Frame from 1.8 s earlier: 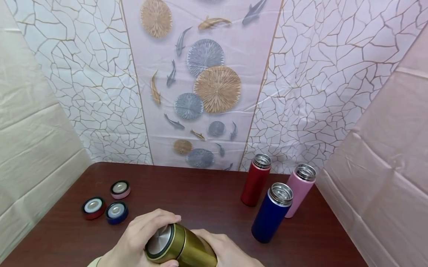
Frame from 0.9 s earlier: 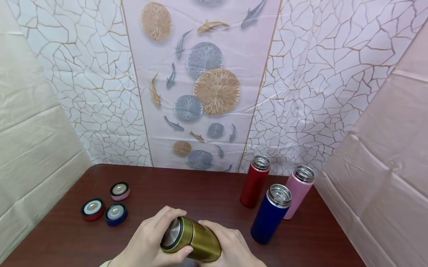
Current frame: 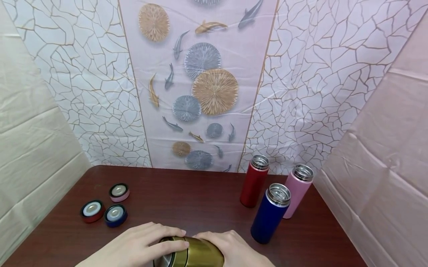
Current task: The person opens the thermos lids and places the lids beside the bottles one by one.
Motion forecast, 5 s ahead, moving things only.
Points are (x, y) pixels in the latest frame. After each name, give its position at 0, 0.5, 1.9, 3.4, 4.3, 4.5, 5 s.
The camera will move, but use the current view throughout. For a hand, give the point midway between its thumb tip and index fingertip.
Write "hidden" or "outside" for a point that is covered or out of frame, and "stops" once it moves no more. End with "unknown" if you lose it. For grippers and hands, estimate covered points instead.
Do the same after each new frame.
gold thermos bottle: (204, 254) (204, 252) (208, 246) (200, 248) (203, 244) stops
gold thermos lid: (171, 254) (171, 253) (178, 239) (167, 242) (173, 240) stops
left hand: (185, 258) (185, 253) (190, 239) (173, 244) (185, 241) (184, 236) (184, 240)
right hand: (201, 253) (201, 252) (207, 242) (201, 246) (204, 243) stops

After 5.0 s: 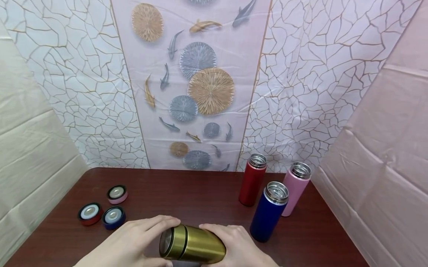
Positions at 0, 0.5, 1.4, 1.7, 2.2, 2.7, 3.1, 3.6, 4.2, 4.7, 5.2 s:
gold thermos lid: (173, 242) (169, 245) (172, 240) (172, 241) (169, 243) (169, 241) (168, 242) (169, 238) (167, 243) (165, 239) (164, 238)
left hand: (182, 240) (172, 246) (179, 240) (177, 238) (171, 243) (177, 241) (177, 239) (178, 234) (180, 242) (177, 238) (177, 239)

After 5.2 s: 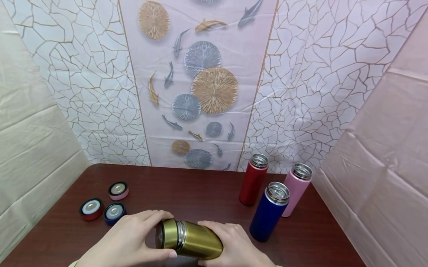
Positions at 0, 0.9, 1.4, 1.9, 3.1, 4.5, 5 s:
gold thermos bottle: (200, 240) (200, 237) (209, 220) (209, 219) (212, 219) (211, 210) (221, 189)
gold thermos lid: (167, 234) (164, 227) (170, 214) (165, 202) (159, 183) stops
left hand: (179, 236) (176, 228) (181, 213) (175, 201) (166, 180) (164, 185) (164, 185)
right hand: (203, 240) (205, 237) (213, 224) (213, 224) (215, 224) (214, 214) (222, 193)

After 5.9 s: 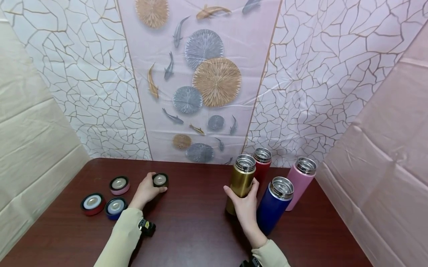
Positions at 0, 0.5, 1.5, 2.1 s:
gold thermos bottle: (241, 183) (244, 185) (250, 189) (250, 192)
blue thermos bottle: (274, 206) (274, 206) (283, 208) (284, 209)
right hand: (241, 180) (244, 182) (250, 185) (254, 185)

